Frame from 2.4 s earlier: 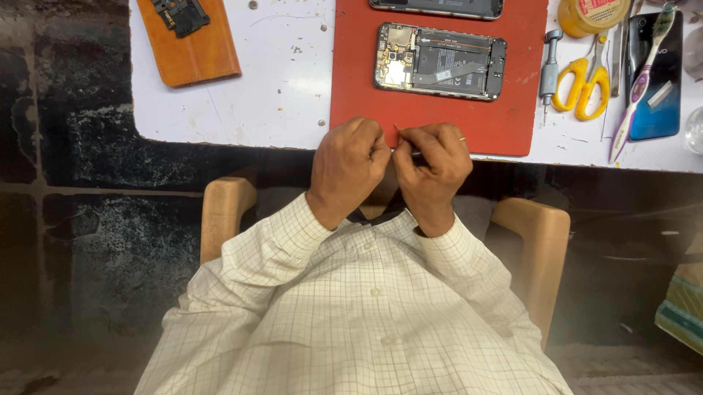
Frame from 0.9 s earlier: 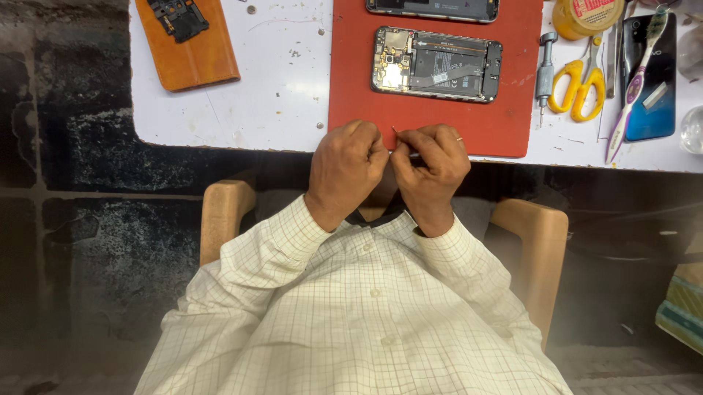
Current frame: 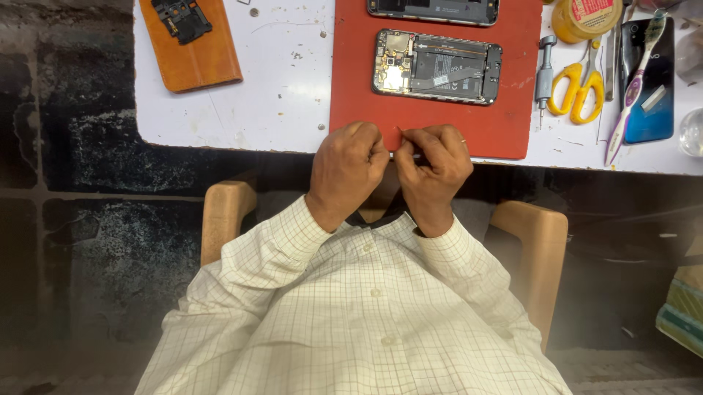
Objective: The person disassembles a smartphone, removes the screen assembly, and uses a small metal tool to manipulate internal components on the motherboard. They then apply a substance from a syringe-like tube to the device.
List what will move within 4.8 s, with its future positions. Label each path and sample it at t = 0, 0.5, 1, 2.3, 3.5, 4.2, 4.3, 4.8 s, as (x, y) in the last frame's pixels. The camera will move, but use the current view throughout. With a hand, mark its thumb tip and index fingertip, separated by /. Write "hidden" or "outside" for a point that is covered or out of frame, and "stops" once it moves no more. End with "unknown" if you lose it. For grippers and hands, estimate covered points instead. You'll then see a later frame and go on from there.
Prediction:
left hand: (376, 144)/(368, 152) (376, 145)/(368, 152) (377, 144)/(368, 153) (377, 145)/(363, 159) (383, 145)/(376, 114) (390, 140)/(388, 125) (388, 140)/(385, 131) (375, 136)/(371, 138)
right hand: (409, 137)/(407, 132) (407, 140)/(405, 135) (408, 139)/(407, 134) (398, 142)/(398, 140) (409, 117)/(406, 130) (403, 123)/(399, 134) (402, 124)/(397, 135) (415, 120)/(411, 124)

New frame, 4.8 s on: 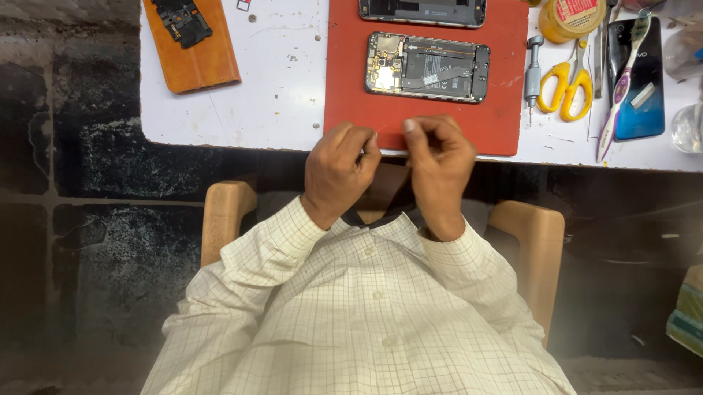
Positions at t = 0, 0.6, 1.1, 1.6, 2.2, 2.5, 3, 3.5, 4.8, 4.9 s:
right hand: (410, 122)/(406, 126) (409, 137)/(413, 132) (403, 140)/(404, 134) stops

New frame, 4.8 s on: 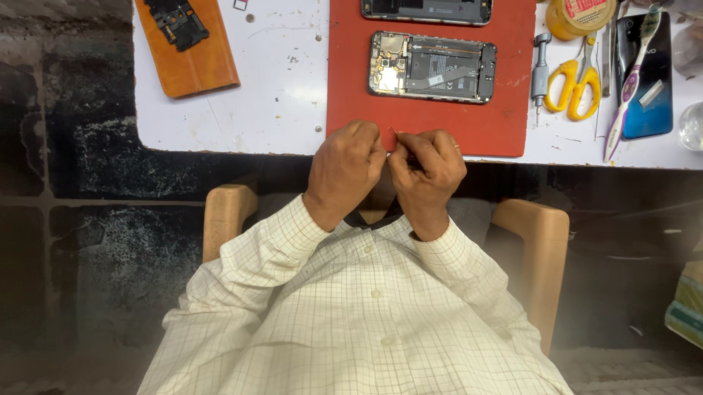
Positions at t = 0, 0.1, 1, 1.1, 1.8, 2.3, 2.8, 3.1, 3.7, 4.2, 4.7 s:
small metal scalpel blade: (394, 133) (392, 133) (391, 134) (395, 131) (391, 131) (393, 131) (395, 129) (393, 129) (392, 130) (392, 130) (409, 123)
right hand: (402, 142)/(400, 133) (401, 142)/(400, 135) (400, 142)/(399, 135) (401, 142)/(400, 135) (399, 142)/(397, 134) (401, 141)/(398, 133) (403, 139)/(400, 133) (401, 138)/(400, 131) (401, 139)/(399, 132) (398, 139)/(397, 132) (418, 132)/(415, 124)

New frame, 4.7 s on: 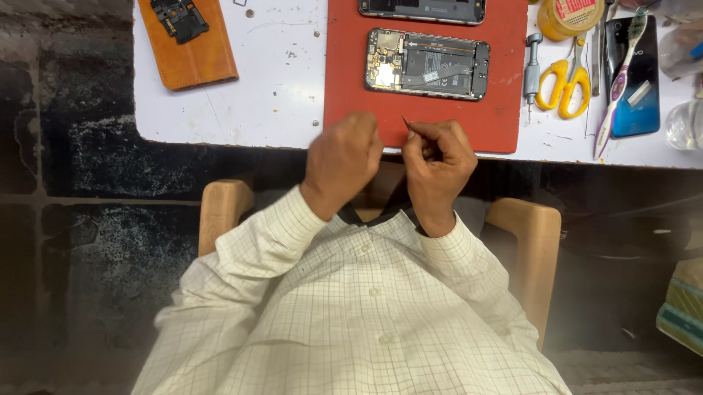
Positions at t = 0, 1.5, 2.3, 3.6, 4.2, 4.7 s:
small metal scalpel blade: (406, 123) (396, 129) (392, 129) (402, 125) (401, 125) (394, 129)
left hand: (372, 132)/(364, 137) (376, 141)/(368, 147) (379, 144)/(365, 150) (374, 149)/(365, 155) stops
right hand: (414, 132)/(412, 124) (403, 135)/(404, 133) stops

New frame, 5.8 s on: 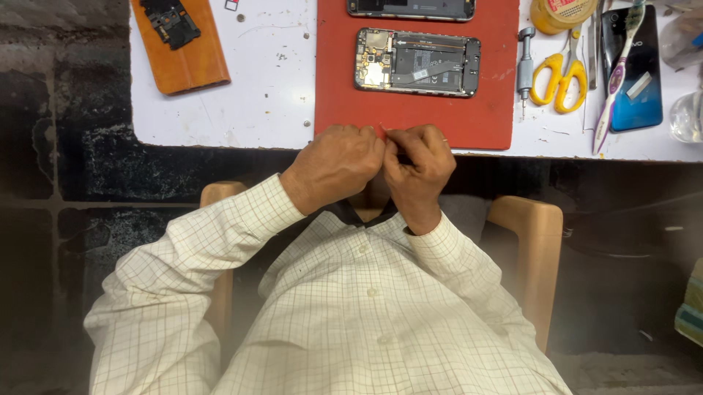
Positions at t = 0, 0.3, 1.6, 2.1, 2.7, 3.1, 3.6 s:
small metal scalpel blade: (383, 129) (384, 129) (393, 125) (392, 120) (438, 99) (448, 93) (448, 93)
yellow flux jar with red label: (561, 9) (561, 9) (561, 9) (561, 9) (561, 9) outside outside
left hand: (365, 149)/(357, 156) (364, 149)/(356, 156) (362, 149)/(356, 154) (362, 151)/(358, 155) (360, 139)/(363, 130) (353, 140)/(346, 122) (343, 133)/(321, 99)
right hand: (393, 135)/(393, 131) (393, 135)/(393, 131) (397, 133)/(397, 127) (397, 132)/(399, 125) (448, 105)/(453, 97) (547, 20)/outside (552, 37)/outside

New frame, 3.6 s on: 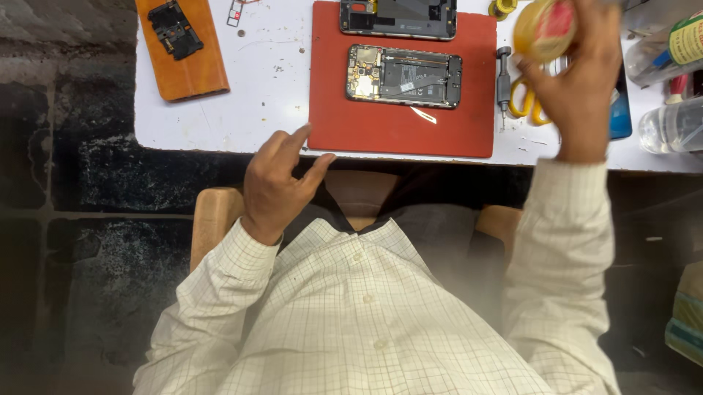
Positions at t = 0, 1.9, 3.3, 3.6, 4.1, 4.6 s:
syringe tube with white label: hidden hidden (391, 153) (387, 79) (368, 61) (369, 63)
small blue syringe cap: hidden hidden (298, 163) (345, 215) (342, 202) (340, 202)
left hand: (329, 155)/(308, 125) (302, 114)/(294, 90) (294, 150)/(303, 181) (346, 195)/(338, 222) (347, 186)/(333, 211) (346, 186)/(332, 212)
right hand: (517, 68)/(559, 12) outside (430, 152)/(428, 141) (425, 65)/(428, 62) (396, 37)/(400, 36) (396, 39)/(400, 36)

